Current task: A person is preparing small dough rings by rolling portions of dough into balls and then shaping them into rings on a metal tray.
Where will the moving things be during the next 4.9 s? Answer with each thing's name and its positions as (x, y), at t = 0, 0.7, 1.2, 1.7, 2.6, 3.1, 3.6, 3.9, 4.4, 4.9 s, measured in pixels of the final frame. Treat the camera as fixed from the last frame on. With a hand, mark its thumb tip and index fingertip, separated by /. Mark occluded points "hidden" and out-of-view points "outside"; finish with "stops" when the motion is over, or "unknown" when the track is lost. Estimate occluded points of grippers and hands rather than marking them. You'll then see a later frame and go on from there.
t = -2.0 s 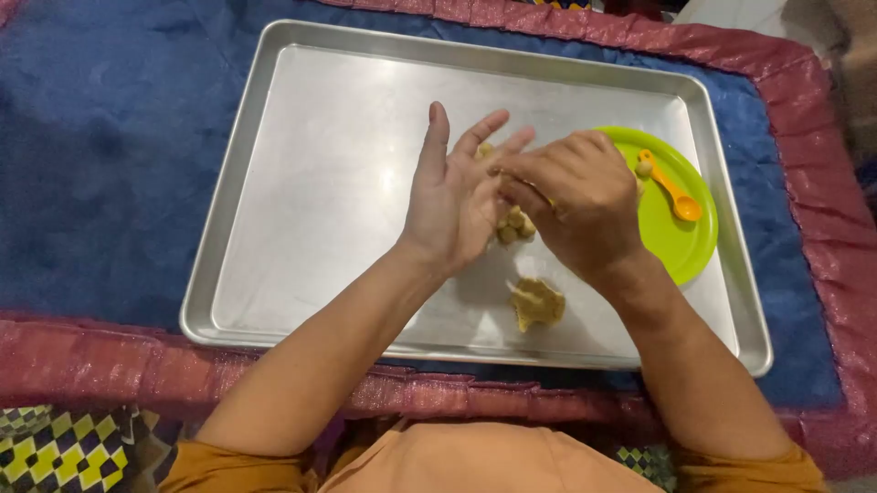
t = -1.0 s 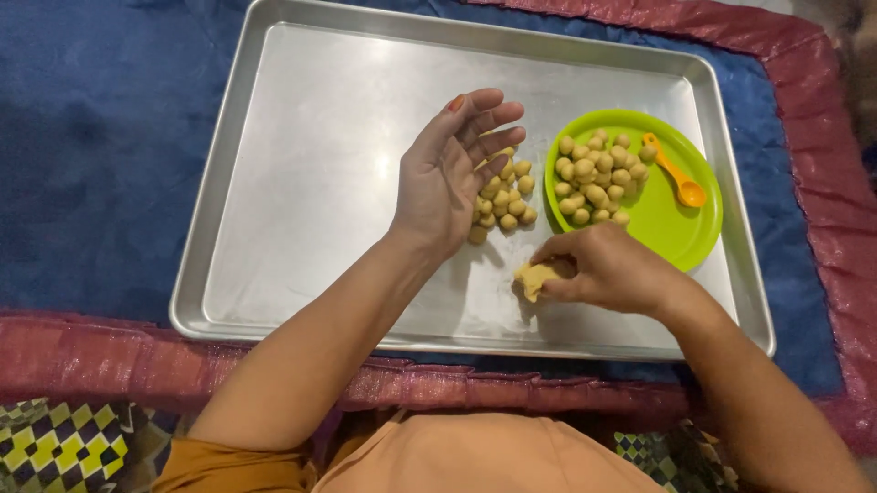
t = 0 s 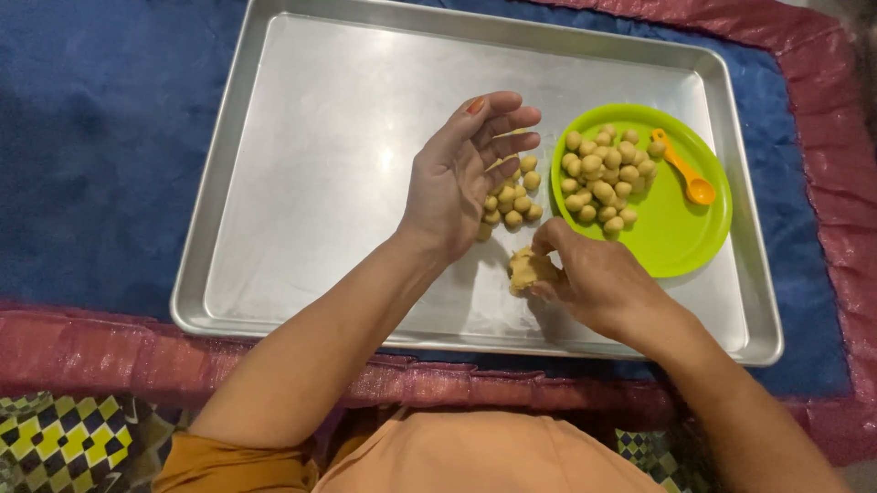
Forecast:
small dough piece: hidden hidden hidden (577, 238) (518, 200) (472, 186) (470, 184) (482, 194) hidden hidden
left hand: (480, 111)/(513, 106) (486, 110)/(515, 108) (483, 115)/(523, 103) (488, 119)/(529, 110) (469, 97)/(557, 107) (447, 85)/(530, 93) (461, 92)/(522, 102) (473, 96)/(551, 106) (461, 107)/(528, 77) (471, 110)/(573, 98)
right hand: (535, 291)/(546, 255) (544, 264)/(537, 245) (537, 258)/(540, 253) (560, 246)/(558, 232) (533, 205)/(527, 175) (516, 165)/(516, 163) (547, 245)/(537, 249) (493, 188)/(506, 194) (447, 197)/(453, 94) (451, 293)/(433, 124)

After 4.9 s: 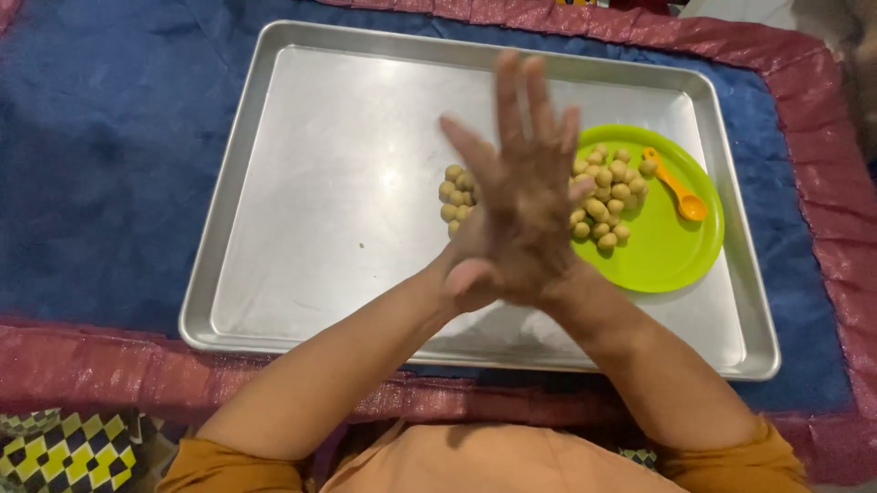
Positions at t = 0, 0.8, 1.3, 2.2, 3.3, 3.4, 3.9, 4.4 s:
left hand: (461, 134)/(558, 120) (455, 128)/(563, 114) (484, 138)/(570, 131) (437, 115)/(541, 108) (420, 116)/(491, 98) (406, 109)/(456, 81) (458, 127)/(486, 113) (467, 133)/(498, 121)
right hand: (443, 305)/(424, 148) (461, 279)/(461, 129) (422, 345)/(392, 215) (443, 299)/(434, 162) (505, 173)/(506, 174) (512, 178)/(513, 181) (512, 276)/(515, 274) (516, 277)/(509, 277)

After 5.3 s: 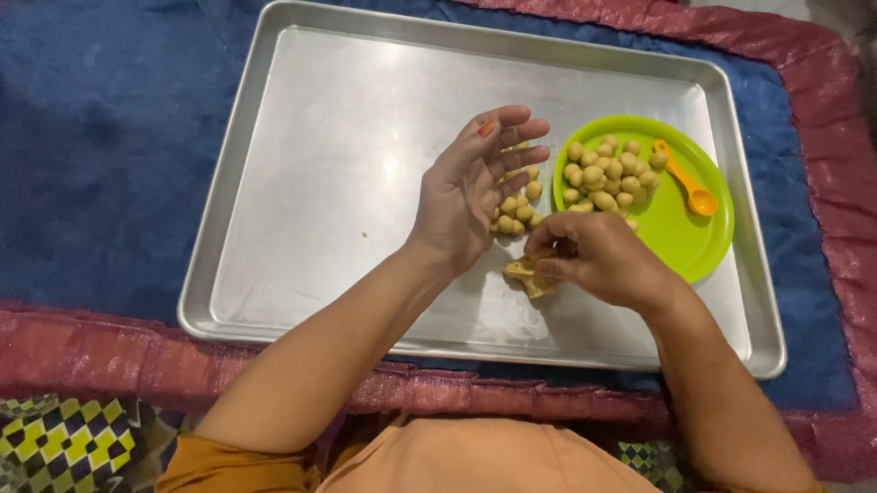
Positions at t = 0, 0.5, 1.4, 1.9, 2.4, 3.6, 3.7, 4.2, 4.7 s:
small dough piece: hidden (546, 248) (484, 205) (477, 193) (488, 202) hidden hidden hidden hidden
left hand: (492, 128)/(522, 118) (489, 133)/(528, 114) (465, 108)/(547, 119) (461, 105)/(523, 112) (472, 107)/(543, 115) (462, 114)/(577, 92) (452, 122)/(551, 96) (508, 176)/(556, 110) (455, 111)/(557, 94)
right hand: (538, 268)/(530, 255) (535, 264)/(525, 245) (491, 197)/(486, 188) (543, 264)/(537, 259) (505, 204)/(509, 198) (461, 300)/(456, 148) (437, 349)/(398, 209) (493, 243)/(503, 88) (440, 337)/(421, 185)

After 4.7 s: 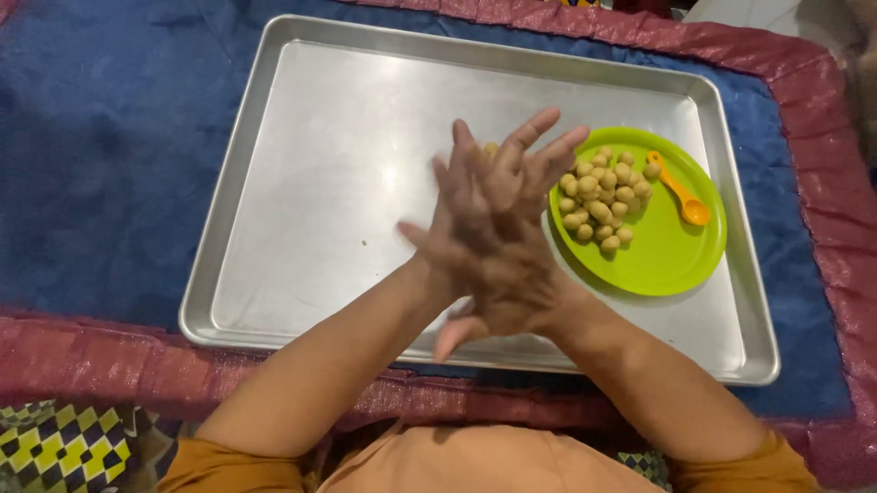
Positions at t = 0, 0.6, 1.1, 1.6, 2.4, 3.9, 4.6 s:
small dough piece: hidden (515, 220) hidden hidden hidden (470, 171) hidden
left hand: (456, 124)/(554, 109) (460, 126)/(562, 118) (467, 142)/(546, 113) (466, 127)/(565, 140) (399, 94)/(475, 71) (364, 66)/(435, 45) (437, 120)/(550, 83)
right hand: (441, 343)/(423, 195) (476, 270)/(489, 120) (478, 270)/(471, 128) (487, 196)/(500, 80) (499, 179)/(502, 169) (462, 179)/(471, 167) (451, 321)/(441, 177)

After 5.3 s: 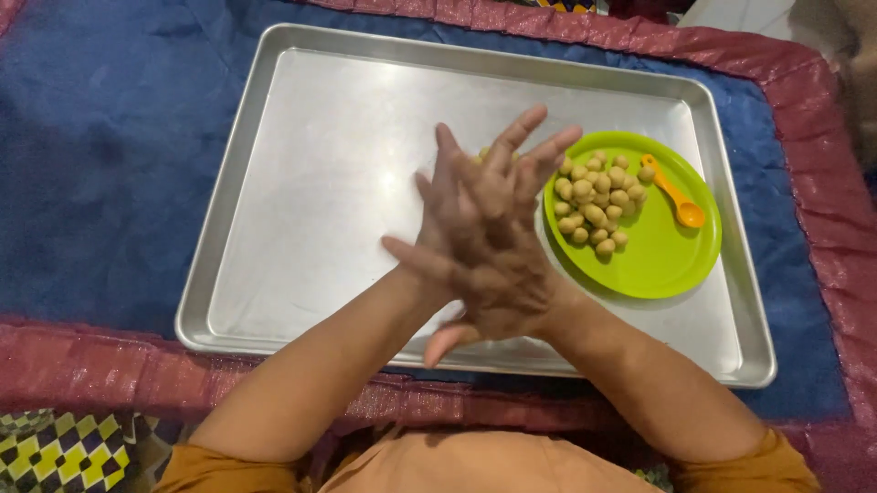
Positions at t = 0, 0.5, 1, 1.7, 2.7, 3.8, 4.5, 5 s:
left hand: (440, 132)/(547, 116) (469, 142)/(570, 162) (442, 119)/(479, 101) (464, 139)/(487, 127) (478, 148)/(503, 134) (490, 141)/(549, 127) (437, 137)/(548, 116) (473, 204)/(545, 111)
right hand: (432, 351)/(407, 210) (461, 235)/(470, 104) (504, 179)/(510, 171) (505, 296)/(506, 278) (530, 286)/(528, 267) (462, 257)/(455, 132) (440, 363)/(443, 208) (479, 305)/(473, 167)

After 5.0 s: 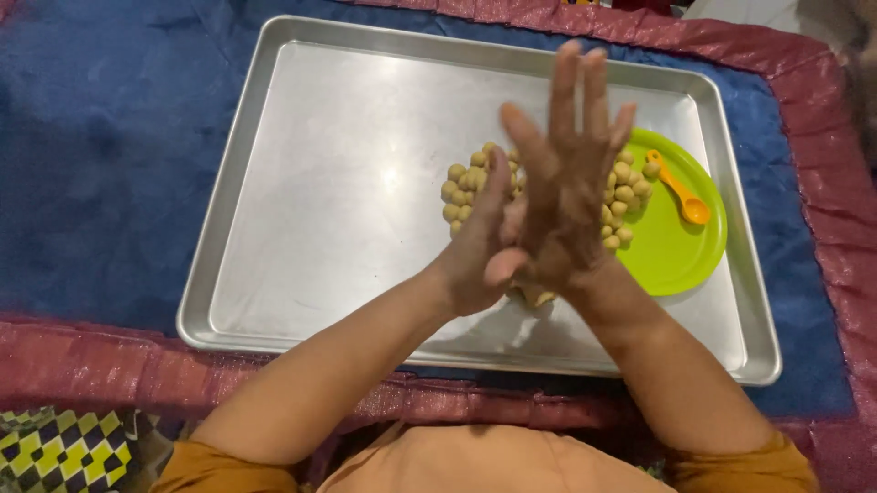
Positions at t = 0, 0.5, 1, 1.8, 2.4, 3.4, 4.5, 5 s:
left hand: (480, 198)/(554, 101) (452, 126)/(567, 118) (462, 128)/(584, 130) (482, 132)/(568, 107) (466, 125)/(563, 118) (452, 122)/(537, 140) (488, 134)/(504, 119) (498, 147)/(509, 128)
right hand: (486, 302)/(481, 160) (464, 321)/(453, 188) (450, 333)/(428, 197) (475, 272)/(475, 124) (459, 315)/(435, 175) (527, 177)/(507, 149) (535, 280)/(540, 267) (545, 287)/(540, 270)

